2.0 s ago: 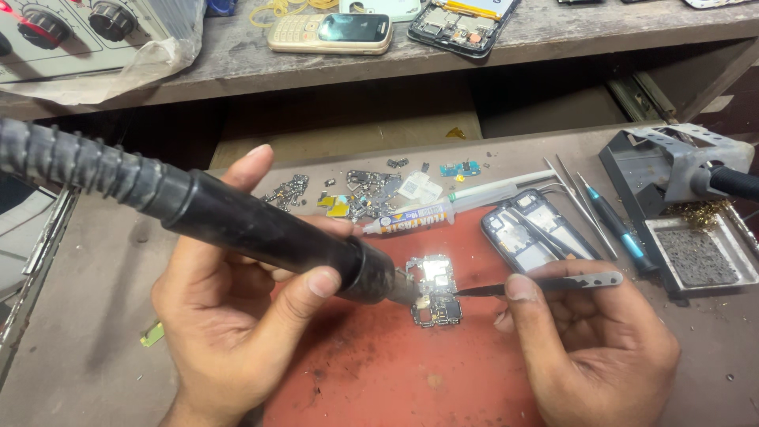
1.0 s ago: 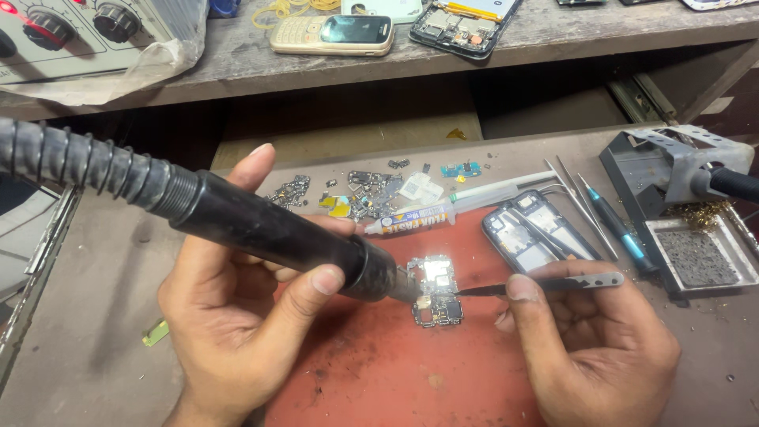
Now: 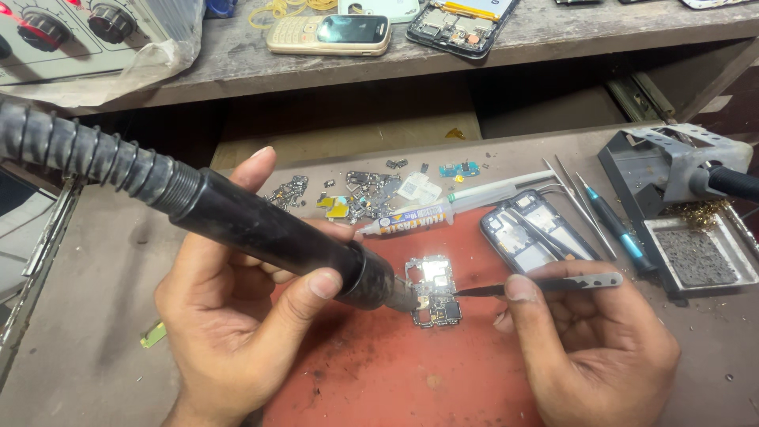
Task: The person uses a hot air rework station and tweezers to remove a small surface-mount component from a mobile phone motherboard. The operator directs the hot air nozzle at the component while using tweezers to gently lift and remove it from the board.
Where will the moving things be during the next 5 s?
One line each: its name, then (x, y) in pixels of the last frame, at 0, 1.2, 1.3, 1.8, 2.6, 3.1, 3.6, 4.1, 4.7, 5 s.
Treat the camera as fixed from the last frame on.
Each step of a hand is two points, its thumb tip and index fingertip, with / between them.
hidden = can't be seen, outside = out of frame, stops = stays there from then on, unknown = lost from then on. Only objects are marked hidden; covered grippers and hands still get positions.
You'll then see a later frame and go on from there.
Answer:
dark tweezers with perforated handle: (537, 286) (525, 289) (522, 290) (509, 292) (507, 290) (506, 289) (508, 288) (511, 291) (603, 283) (599, 274)
small gold metal component: (422, 302) (422, 302) (422, 302) (422, 302) (422, 302) (422, 302) (422, 302) (419, 310) (477, 274) (486, 274)
right hand: (520, 283)/(533, 274) (510, 285)/(521, 279) (506, 287)/(517, 281) (497, 291)/(507, 286) (496, 287)/(502, 283) (497, 287)/(503, 283) (497, 286)/(503, 280) (498, 288)/(505, 284) (578, 275)/(594, 272) (578, 265)/(589, 260)

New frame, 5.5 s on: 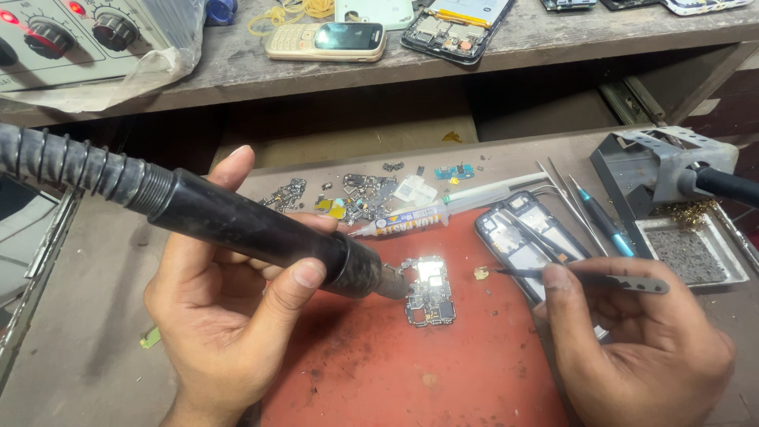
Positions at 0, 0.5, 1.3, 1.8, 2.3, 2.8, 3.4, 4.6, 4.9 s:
dark tweezers with perforated handle: (581, 278) (580, 283) (553, 274) (509, 264) (501, 263) (500, 266) (496, 268) (495, 270) (488, 272)
right hand: (557, 269)/(569, 266) (555, 272)/(568, 271) (542, 271)/(552, 260) (499, 271)/(515, 247) (496, 271)/(507, 248) (493, 276)/(506, 254) (491, 277)/(504, 256) (487, 279)/(501, 259) (486, 281)/(496, 260)

